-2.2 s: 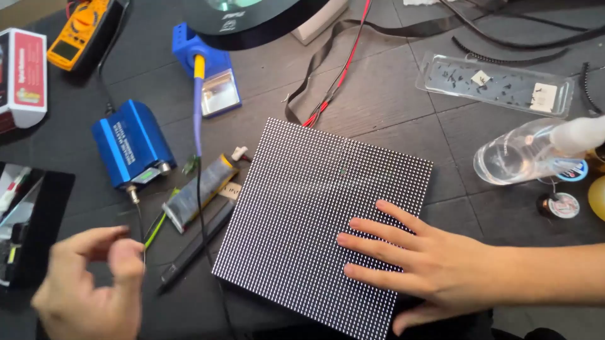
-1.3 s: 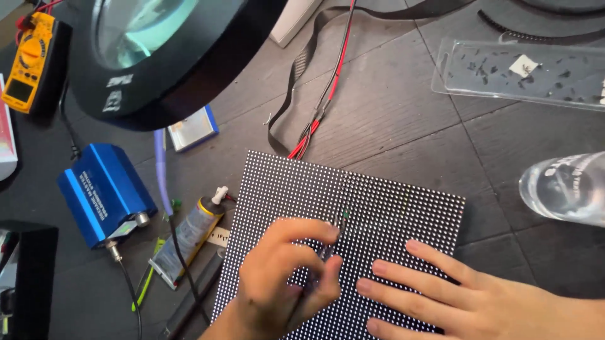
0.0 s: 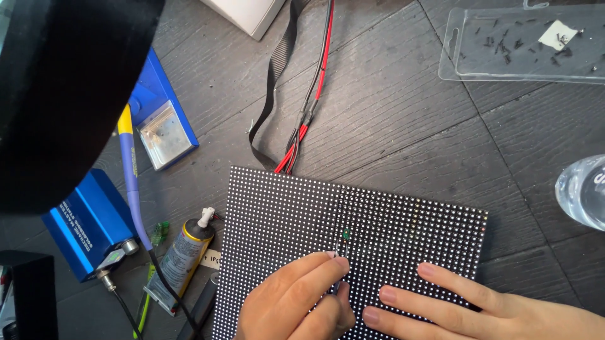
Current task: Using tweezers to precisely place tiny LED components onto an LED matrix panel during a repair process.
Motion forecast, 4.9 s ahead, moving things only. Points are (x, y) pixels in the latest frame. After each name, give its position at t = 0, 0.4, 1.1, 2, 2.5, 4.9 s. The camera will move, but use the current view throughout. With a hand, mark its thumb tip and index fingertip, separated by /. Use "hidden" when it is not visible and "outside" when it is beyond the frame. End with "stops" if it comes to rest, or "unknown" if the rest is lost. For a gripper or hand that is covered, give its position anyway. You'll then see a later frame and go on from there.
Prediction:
left hand: (347, 282)/(334, 299) (347, 278)/(336, 296) (348, 280)/(337, 301) (354, 279)/(344, 295) (354, 281)/(343, 297) outside

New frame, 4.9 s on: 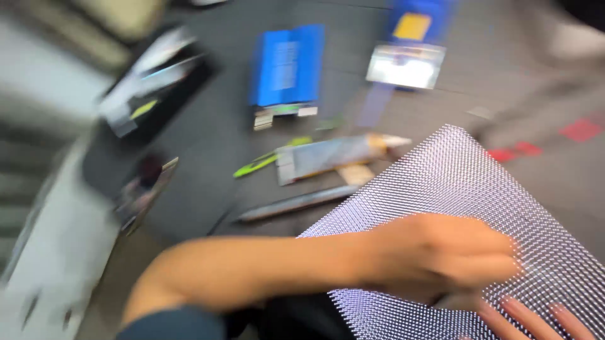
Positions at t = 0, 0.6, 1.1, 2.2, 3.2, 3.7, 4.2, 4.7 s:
black metal tweezers: hidden (550, 274) (563, 282) (562, 285) stops
left hand: (497, 289)/(488, 279) (557, 283)/(532, 285) (589, 302)/(539, 290) (589, 308)/(545, 294) (584, 304)/(543, 291) stops

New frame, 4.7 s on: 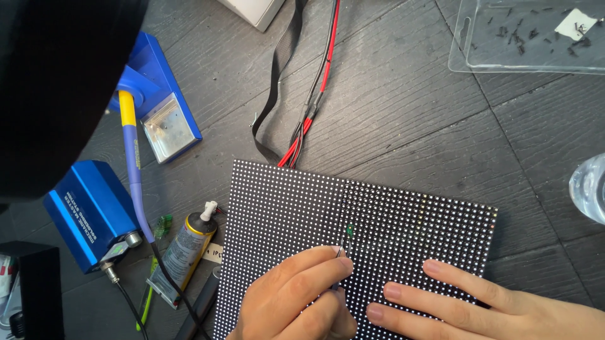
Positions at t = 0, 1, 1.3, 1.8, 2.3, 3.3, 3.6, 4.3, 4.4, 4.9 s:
black metal tweezers: (336, 285) (334, 281) (332, 280) (285, 256) (282, 253) (285, 259) (287, 265) stops
left hand: (354, 306)/(335, 297) (348, 291)/(333, 295) (343, 293)/(332, 294) (299, 258)/(289, 252) (304, 254)/(264, 269) (304, 260)/(277, 269) (309, 261)/(287, 278) (303, 263)/(277, 279) stops

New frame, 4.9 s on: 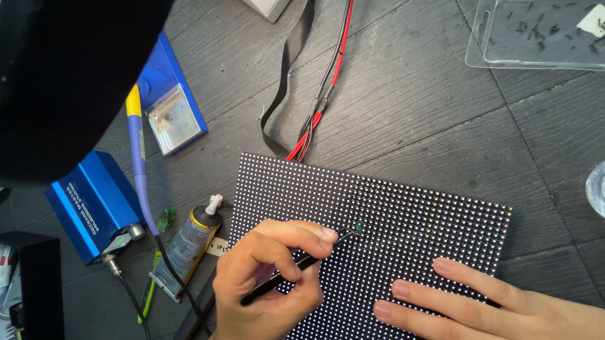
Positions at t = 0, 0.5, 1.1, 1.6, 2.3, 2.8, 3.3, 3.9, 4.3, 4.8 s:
black metal tweezers: (298, 266) (300, 266) (299, 267) (299, 266) (299, 268) (300, 270) (299, 271) (302, 276) (305, 281) (305, 283)
left hand: (316, 261)/(293, 280) (318, 261)/(297, 281) (319, 260)/(294, 283) (319, 260)/(292, 281) (318, 261)/(294, 282) (320, 262)/(296, 285) (320, 263)/(295, 285) (322, 268)/(299, 293) (324, 271)/(306, 300) (325, 271)/(307, 302)

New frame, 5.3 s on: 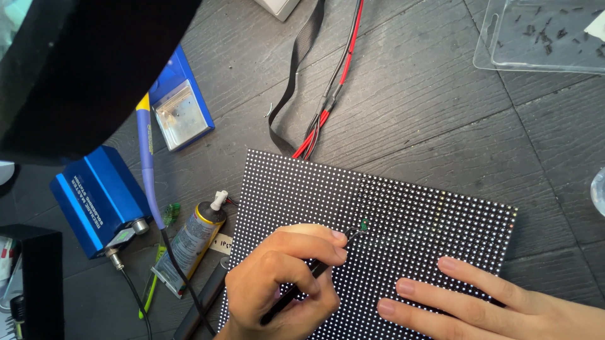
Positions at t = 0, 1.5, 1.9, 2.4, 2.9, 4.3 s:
black metal tweezers: (312, 274) (315, 277) (316, 278) (318, 281) stops
right hand: outside/(394, 313) outside/(396, 317) outside/(398, 320) outside/(398, 319) outside/(399, 321) outside/(404, 325)

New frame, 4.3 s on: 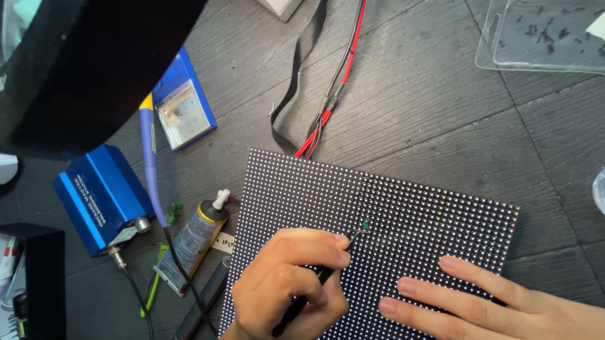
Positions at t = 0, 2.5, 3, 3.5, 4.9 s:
black metal tweezers: (320, 279) hidden hidden hidden (303, 310)
left hand: (339, 266)/(319, 300) (315, 324)/(305, 312) (301, 335)/(296, 326) (291, 321)/(275, 331) (319, 289)/(305, 323)

